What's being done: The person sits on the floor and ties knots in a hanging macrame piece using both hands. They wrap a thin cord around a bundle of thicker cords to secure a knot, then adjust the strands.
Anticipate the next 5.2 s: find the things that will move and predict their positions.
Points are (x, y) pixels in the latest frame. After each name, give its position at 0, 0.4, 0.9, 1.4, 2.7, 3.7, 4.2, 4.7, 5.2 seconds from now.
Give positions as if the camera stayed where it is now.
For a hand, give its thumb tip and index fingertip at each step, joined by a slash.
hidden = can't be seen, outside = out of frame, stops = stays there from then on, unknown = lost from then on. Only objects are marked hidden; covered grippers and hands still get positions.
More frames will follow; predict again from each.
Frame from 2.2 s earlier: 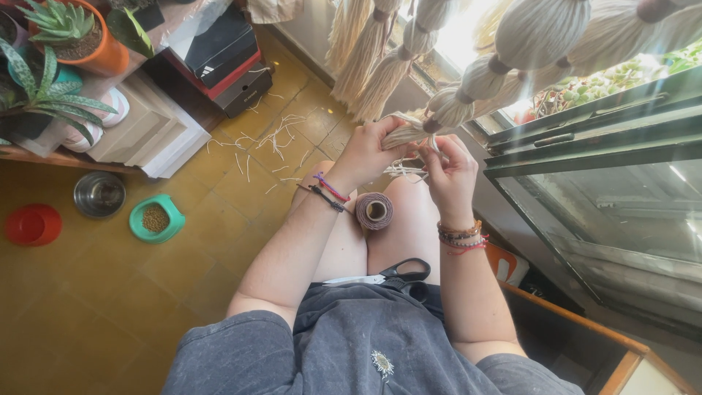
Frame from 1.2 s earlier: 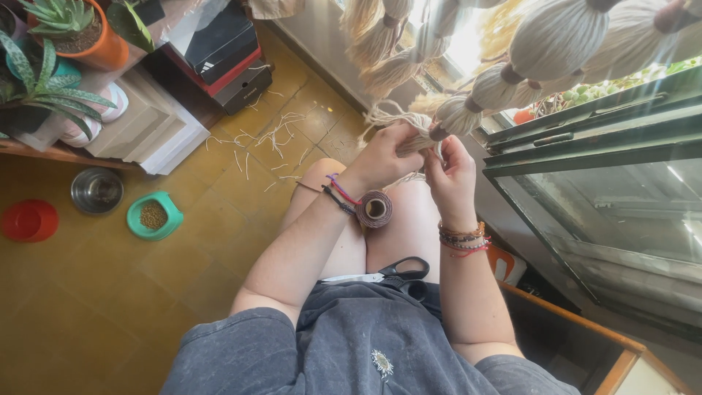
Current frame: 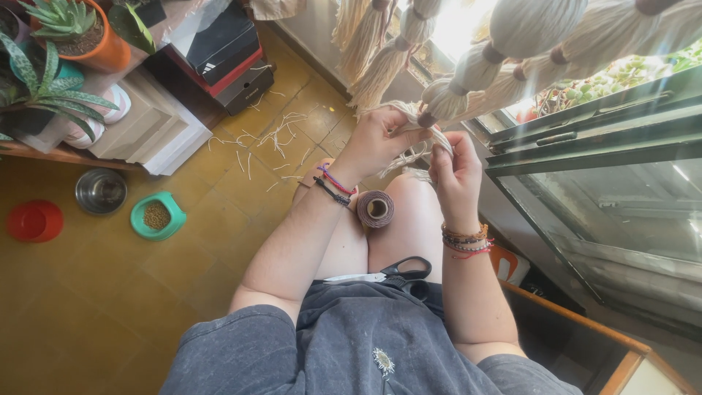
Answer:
right hand: (440, 145)/(435, 145) (422, 143)/(428, 146) (422, 147)/(430, 144) (411, 152)/(415, 151) (419, 140)/(426, 144) (418, 141)/(422, 145) (414, 137)/(420, 145) (415, 142)/(425, 150) (415, 148)/(421, 153)

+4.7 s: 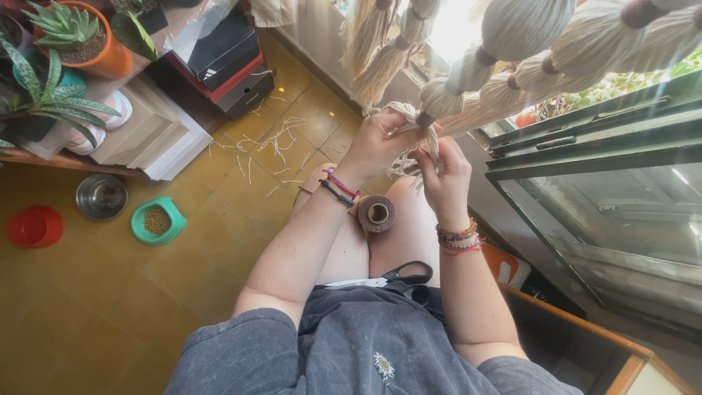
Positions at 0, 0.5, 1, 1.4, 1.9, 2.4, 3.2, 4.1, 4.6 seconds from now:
right hand: (415, 148)/(424, 155) (415, 153)/(420, 159) (423, 144)/(432, 153) (418, 147)/(426, 154) (405, 151)/(419, 153) (410, 151)/(420, 151) (423, 153)/(423, 151) (429, 148)/(436, 142) (422, 140)/(427, 145)

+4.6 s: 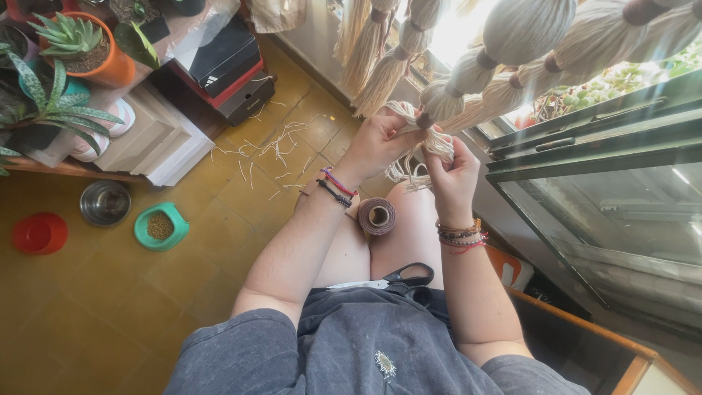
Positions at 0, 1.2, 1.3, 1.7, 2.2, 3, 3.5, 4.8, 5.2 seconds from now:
cream macrame tassel strand: (440, 102) (442, 105) (444, 102) (440, 101) (441, 102) (462, 110) (464, 116) (474, 112) (475, 117)
left hand: (425, 130)/(425, 132) (428, 132)/(420, 140) (432, 131)/(426, 137) (425, 131)/(424, 132) (424, 128)/(412, 139) (424, 130)/(442, 158) (418, 148)/(428, 135) (416, 130)/(414, 127) (420, 142)/(417, 139)
right hand: (421, 143)/(426, 148) (423, 149)/(427, 153) (429, 145)/(426, 147) (424, 140)/(427, 143) (421, 144)/(428, 149) (454, 167)/(453, 160) (413, 141)/(412, 141) (453, 140)/(439, 127) (452, 143)/(446, 112)

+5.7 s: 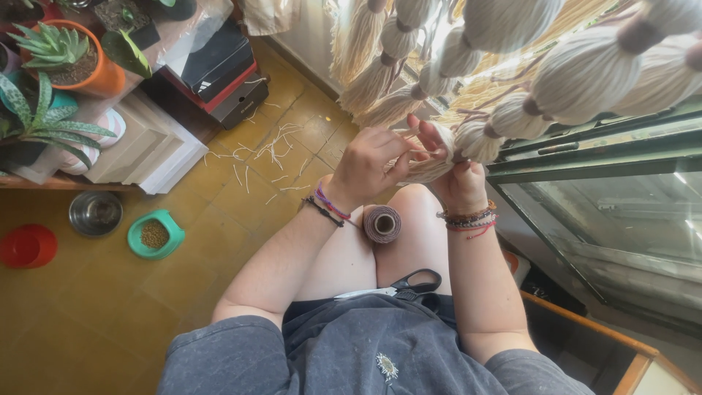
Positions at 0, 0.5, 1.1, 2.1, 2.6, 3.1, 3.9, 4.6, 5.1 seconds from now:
cream macrame tassel strand: (477, 142) (487, 137) (489, 138) (489, 135) (492, 137) (494, 142) (507, 141) (492, 147) (490, 146)
left hand: (412, 152)/(413, 153) (439, 160)/(432, 159) (429, 153)/(428, 154) (433, 169)/(423, 167) (443, 163)/(444, 156) (440, 169)/(436, 165) (433, 157)/(447, 149) (435, 180)/(429, 181) (454, 178)/(456, 163)
right hand: (464, 166)/(440, 147) (476, 165)/(441, 163) (482, 159)/(450, 154) (486, 161)/(449, 158) (481, 162)/(445, 157) (487, 165)/(451, 162) (495, 165)/(459, 166) (488, 170)/(454, 164) (485, 169)/(451, 166)

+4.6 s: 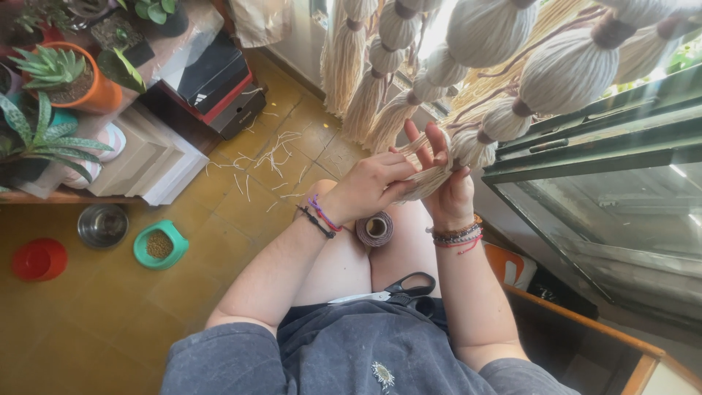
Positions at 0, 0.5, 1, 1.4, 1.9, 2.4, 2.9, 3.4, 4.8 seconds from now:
cream macrame tassel strand: (472, 147) (469, 146) (466, 144) (460, 144) (460, 145) (456, 147) (455, 146) (451, 144) (451, 138)
left hand: (417, 182)/(412, 183) (435, 179)/(435, 165) (425, 174)/(425, 173) (414, 162)/(420, 154) (421, 170)/(419, 164) (417, 176)/(409, 179) (424, 176)/(423, 164) (421, 181)/(412, 183) (407, 175)/(406, 174)
right hand: (469, 170)/(435, 165) (465, 169)/(431, 168) (461, 167)/(427, 166) (457, 168)/(422, 162) (455, 168)/(422, 150) (453, 169)/(420, 159) (451, 170)/(416, 161) (449, 168)/(416, 157) (447, 162)/(415, 148)

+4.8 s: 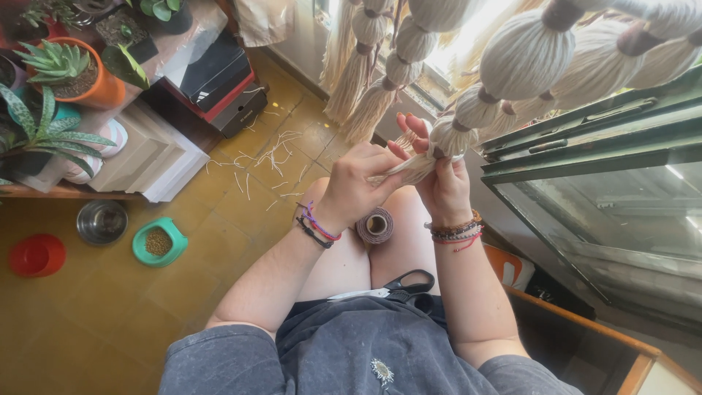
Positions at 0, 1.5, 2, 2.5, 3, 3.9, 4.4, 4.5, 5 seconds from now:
cream macrame tassel strand: (452, 135) (453, 138) (439, 141) (425, 142) (446, 124) (442, 129) (444, 129) (448, 126) (437, 132)
left hand: (408, 171)/(407, 171) (419, 175)/(414, 173) (411, 184)/(395, 182) (403, 181)/(390, 186) (394, 185)/(388, 187) (385, 173)/(386, 173) (401, 177)/(401, 161) (404, 173)/(403, 162) (403, 180)/(388, 184)
right hand: (448, 159)/(416, 145) (446, 161)/(415, 145) (421, 160)/(402, 152) (410, 157)/(398, 146) (432, 147)/(414, 137) (428, 150)/(409, 151) (429, 152)/(410, 149) (431, 156)/(414, 147) (425, 153)/(407, 149)

